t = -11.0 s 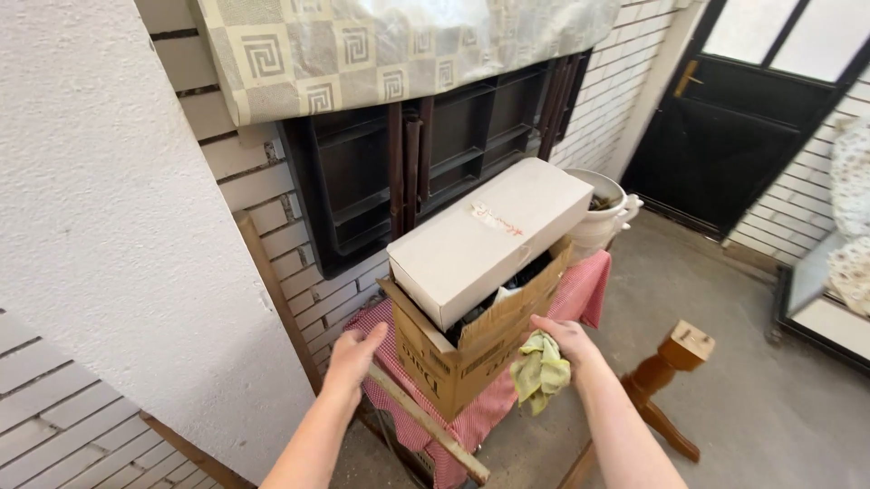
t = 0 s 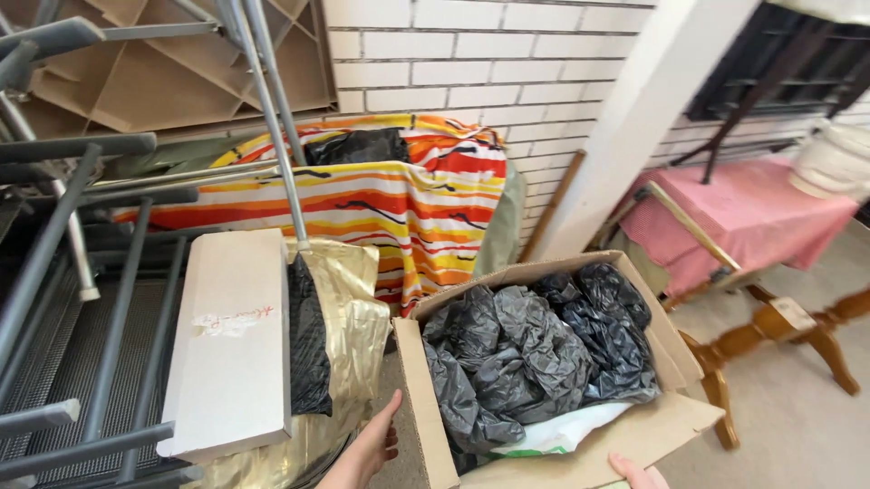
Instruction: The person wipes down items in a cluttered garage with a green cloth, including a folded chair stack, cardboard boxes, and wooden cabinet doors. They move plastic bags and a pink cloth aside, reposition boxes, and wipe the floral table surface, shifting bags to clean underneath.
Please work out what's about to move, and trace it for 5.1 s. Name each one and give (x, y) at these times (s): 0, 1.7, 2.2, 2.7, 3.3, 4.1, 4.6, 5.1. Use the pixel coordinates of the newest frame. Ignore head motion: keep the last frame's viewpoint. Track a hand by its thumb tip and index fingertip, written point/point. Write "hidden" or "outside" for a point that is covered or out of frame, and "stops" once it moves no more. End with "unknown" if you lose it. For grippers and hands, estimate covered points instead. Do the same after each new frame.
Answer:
brown Dare cardboard box: (544, 374) (732, 216) hidden hidden hidden hidden hidden hidden
left hand: (399, 388)/(387, 420) (87, 398)/(230, 269) unknown

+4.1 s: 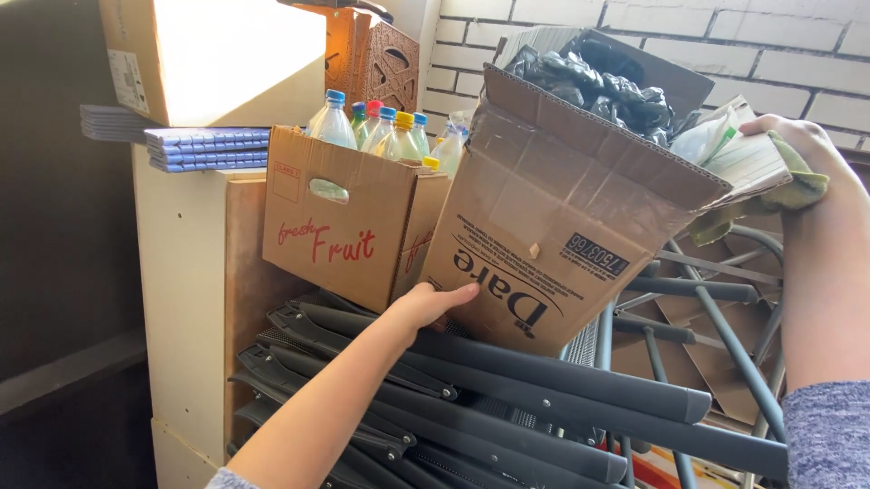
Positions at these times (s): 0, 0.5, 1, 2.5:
green cleaning cloth: (775, 190) (702, 192) (708, 227) (608, 391)
brown Dare cardboard box: (571, 211) (541, 218) (522, 229) (519, 225)
left hand: (478, 287)/(448, 294) (477, 263)/(427, 233) (478, 264)/(423, 247) (478, 283)/(422, 273)
right hand: (741, 129)/(747, 147) (692, 136)/(688, 141) (685, 170)/(673, 193) (550, 314)/(578, 334)

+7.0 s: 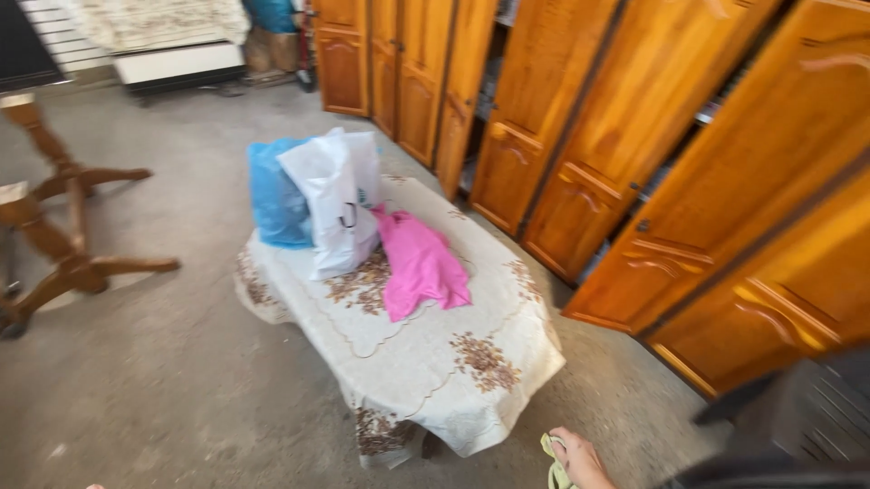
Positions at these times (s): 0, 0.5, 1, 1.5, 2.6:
green cleaning cloth: (556, 465) outside outside (762, 425) (755, 246)
wooden cabinet door: (720, 183) (720, 183) (720, 183) (720, 183) (752, 161)
right hand: (552, 442)/(550, 435) (642, 481)/(639, 475) outside (762, 416)/(758, 414) (755, 234)/(752, 230)

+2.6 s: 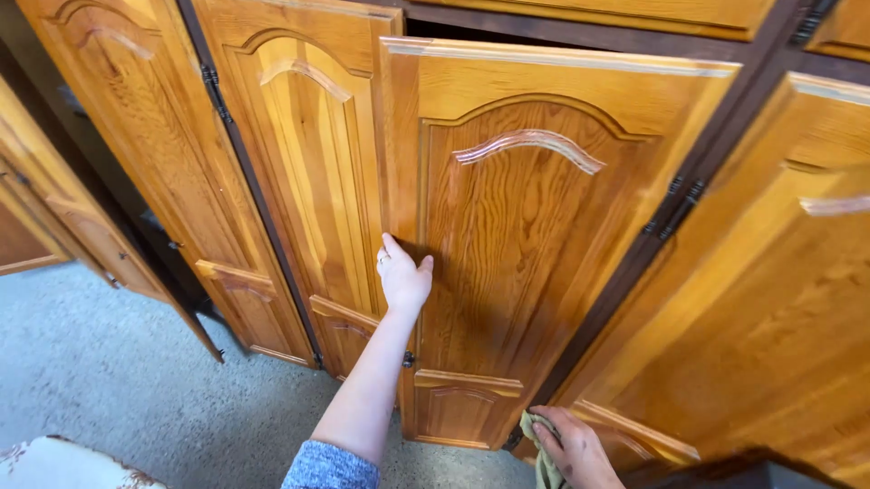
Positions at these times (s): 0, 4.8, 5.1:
green cleaning cloth: (542, 451) hidden (263, 283)
wooden cabinet door: (75, 211) (75, 211) (37, 145)
left hand: (428, 257)/(382, 236) (180, 199)/(116, 202) (127, 177)/(61, 189)

